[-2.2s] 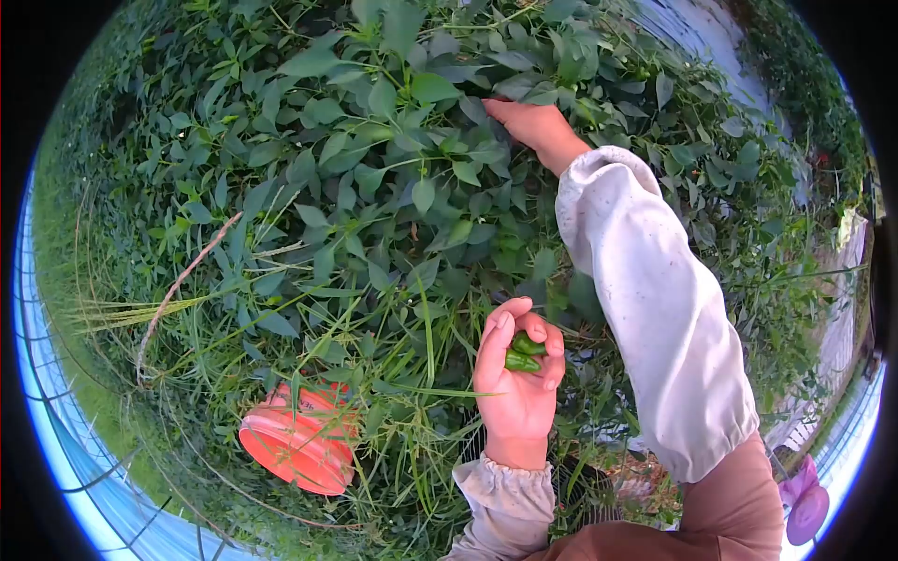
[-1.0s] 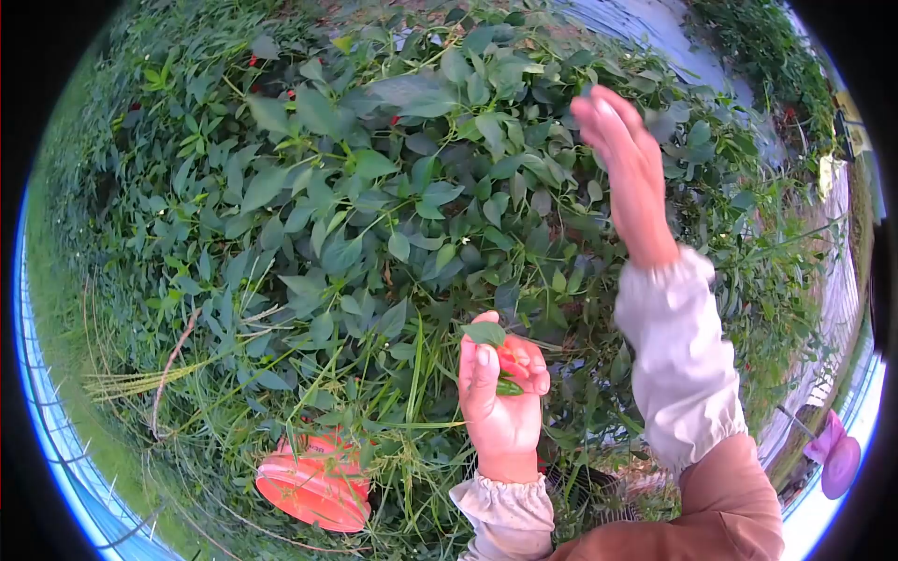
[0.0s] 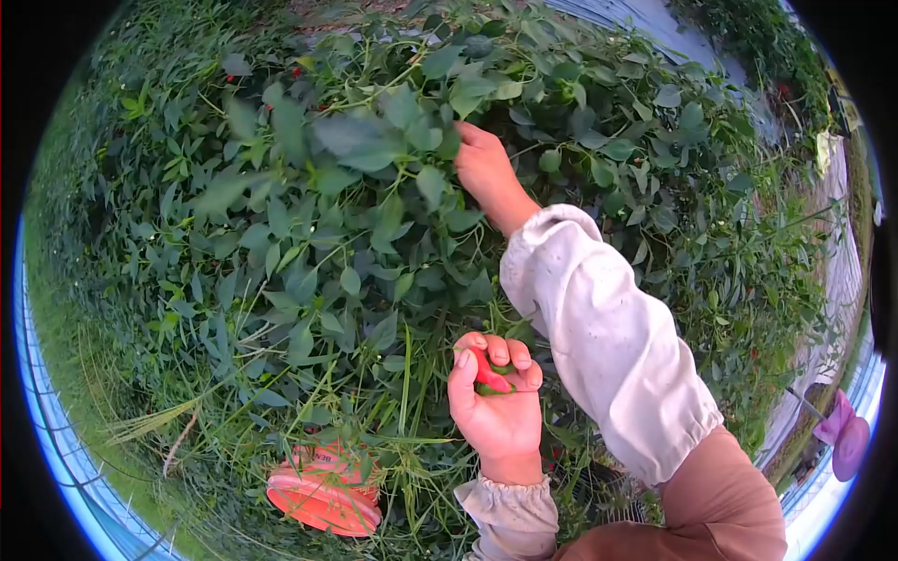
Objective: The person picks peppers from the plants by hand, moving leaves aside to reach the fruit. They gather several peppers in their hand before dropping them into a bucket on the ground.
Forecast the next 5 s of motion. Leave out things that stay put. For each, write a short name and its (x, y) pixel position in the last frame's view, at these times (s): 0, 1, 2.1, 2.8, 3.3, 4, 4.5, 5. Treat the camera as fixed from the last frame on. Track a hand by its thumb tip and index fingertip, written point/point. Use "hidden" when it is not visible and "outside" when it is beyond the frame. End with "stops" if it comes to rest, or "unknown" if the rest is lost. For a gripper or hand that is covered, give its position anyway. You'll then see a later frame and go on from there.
handful of green and red peppers: (494, 373) (494, 373) hidden hidden hidden (561, 394) hidden hidden
leafy pepper branch: hidden (455, 81) (472, 268) (482, 270) (527, 268) (520, 260) (493, 264) (477, 296)
left hand: (463, 355)/(481, 347) (465, 354)/(479, 349) (468, 384)/(492, 364) (511, 383)/(520, 376) (584, 371)/(583, 358) (579, 370)/(576, 354) (564, 383)/(561, 347) (531, 421)/(542, 414)
right hand: (448, 138)/(439, 134) (506, 46)/(492, 44) (496, 273)/(480, 256) (568, 388)/(535, 325) (611, 368)/(605, 373) (615, 395)/(597, 374) (554, 340)/(526, 271) (561, 374)/(558, 334)

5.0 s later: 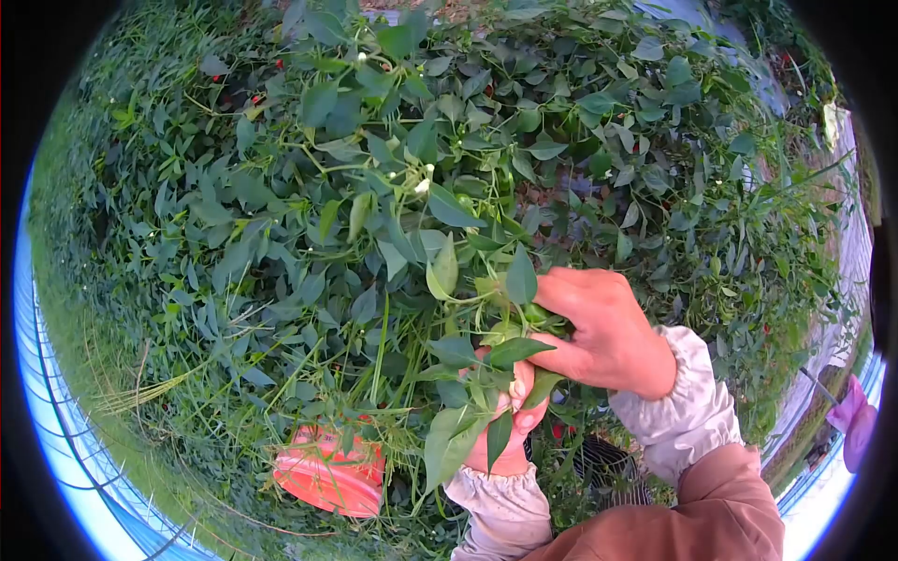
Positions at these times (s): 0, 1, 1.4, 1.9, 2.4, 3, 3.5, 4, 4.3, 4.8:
handful of green and red peppers: hidden (445, 447) (437, 453) (492, 387) (588, 377) (499, 362) (426, 394) (478, 416) (510, 392) (491, 376)
leafy pepper branch: (456, 266) (391, 250) (372, 256) (423, 182) (476, 96) (476, 96) hidden hidden hidden hidden
left hand: (489, 394)/(506, 387) (401, 430)/(417, 439) (387, 437)/(403, 450) (456, 371)/(471, 325) (579, 352)/(595, 283) (468, 342)/(476, 308) (375, 406)/(390, 353) (435, 416)/(443, 396) (491, 411)/(471, 394) (431, 361)/(478, 351)
right hand: (528, 344)/(523, 299) (597, 254)/(562, 244) (441, 87)/(455, 99) (495, 80)/(488, 92) (610, 330)/(614, 294) (506, 416)/(489, 350) (544, 278)/(544, 267) (404, 260)/(414, 228) (466, 278)/(474, 249) (544, 327)/(544, 308)

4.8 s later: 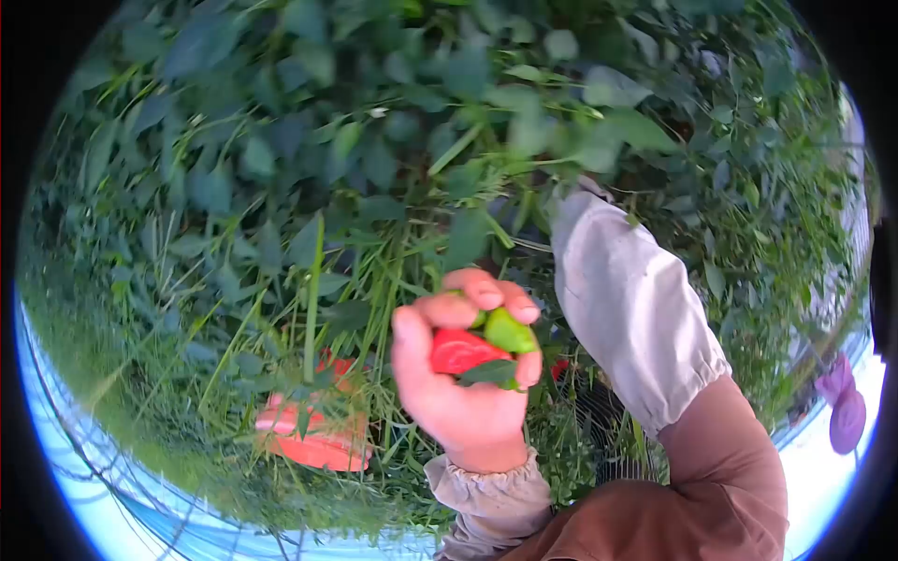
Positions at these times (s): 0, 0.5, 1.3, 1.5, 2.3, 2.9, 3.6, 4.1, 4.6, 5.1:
handful of green and red peppers: (481, 349) (586, 326) (615, 403) (630, 403) (548, 355) (404, 461) (345, 463) (309, 460) (298, 465) (303, 449)
left hand: (386, 327)/(459, 311) (621, 314)/(618, 287) (656, 418)/(663, 412) (662, 433)/(669, 425) (513, 297)/(527, 247) (363, 439)/(420, 418) (318, 447)/(350, 425) (287, 445)/(311, 425) (280, 449)/(298, 435) (284, 426)/(294, 411)
right hand: (544, 257)/(543, 233) (619, 279)/(598, 245) (566, 210)/(550, 213) (563, 191)/(562, 195) (564, 247)/(548, 220) (329, 258)/(307, 232) (400, 318)/(388, 306) (370, 345)/(336, 334) (242, 25)/outside outside

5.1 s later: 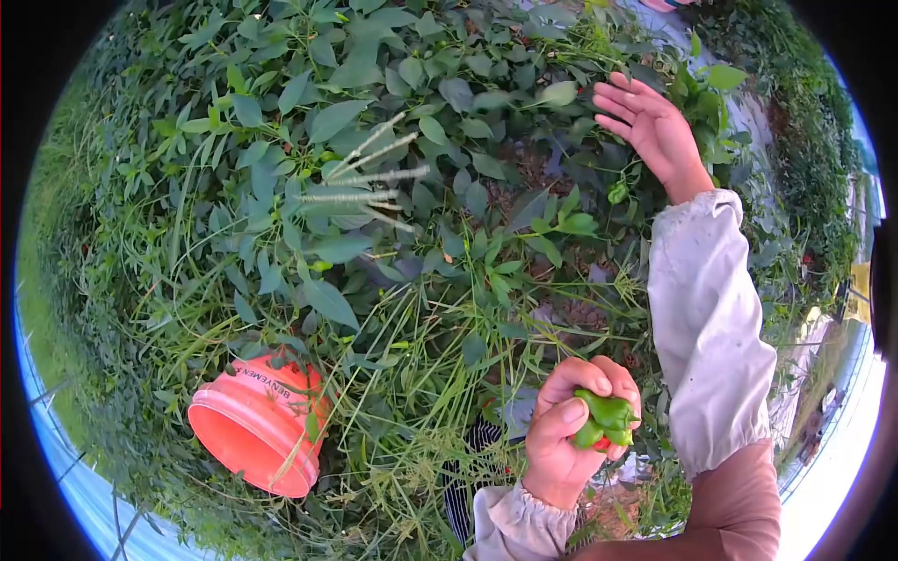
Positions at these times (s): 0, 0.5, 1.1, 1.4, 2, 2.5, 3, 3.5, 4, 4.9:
handful of green and red peppers: (602, 422) (594, 410) (614, 398) (602, 390) (562, 404) (468, 459) (478, 435) (479, 425) (483, 401) (460, 387)
small green pepper: (617, 192) (617, 192) (613, 190) (600, 193) (546, 366) (447, 435) (449, 406) (452, 396) (456, 366) hidden
left hand: (566, 407)/(598, 392) (562, 392)/(585, 381) (597, 376)/(606, 360) (578, 367)/(589, 356) (532, 386)/(552, 339) (444, 460)/(448, 405) (451, 427)/(461, 374) (447, 420)/(449, 366) (446, 398)/(451, 346) (420, 364)/(428, 353)
right hand: (633, 95)/(618, 74) (641, 179)/(614, 159) (623, 185)/(621, 185) (617, 186)/(608, 187) (562, 321)/(514, 298) (348, 295)/(316, 275) (407, 289)/(379, 280) (437, 60)/(441, 44) (392, 266)/(382, 228) (457, 405)/(445, 366)

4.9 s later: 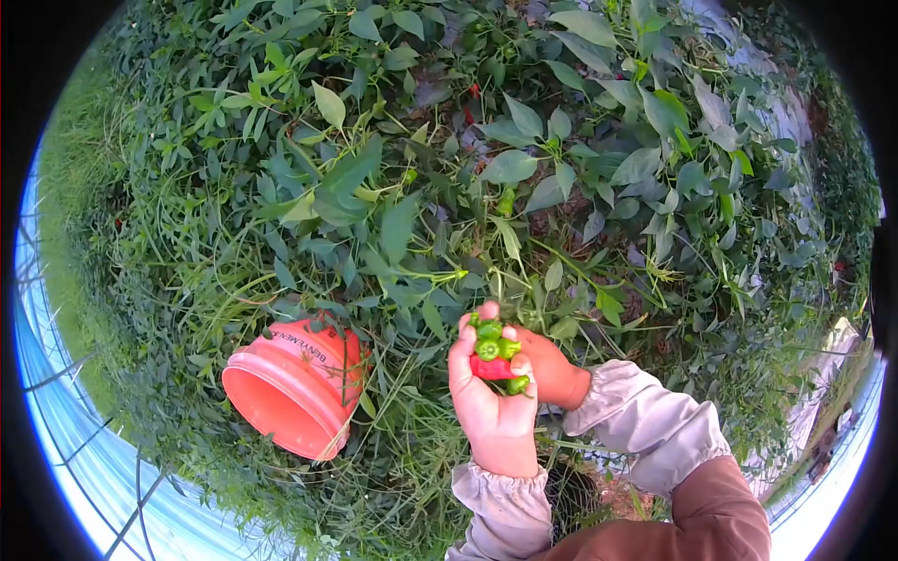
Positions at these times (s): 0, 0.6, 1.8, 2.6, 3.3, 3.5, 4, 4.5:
handful of green and red peppers: (497, 356) (455, 349) (457, 339) (454, 342) (433, 379) (446, 370) (456, 350) (488, 373)
small green pepper: (505, 202) (505, 202) hidden (501, 158) hidden hidden hidden (640, 194)
left hand: (459, 331)/(467, 321) (421, 326)/(437, 306) (426, 320)/(429, 304) (426, 327)/(428, 309) (403, 363)/(398, 345) (413, 353)/(411, 335) (422, 334)/(420, 315) (457, 366)/(470, 330)
right hand: (491, 374)/(482, 336) (522, 372)/(507, 357) (536, 245)/(527, 253) (504, 115)/(490, 130) (445, 306)/(439, 295) (452, 313)/(441, 297) (447, 266)/(424, 243) (656, 158)/(648, 115)

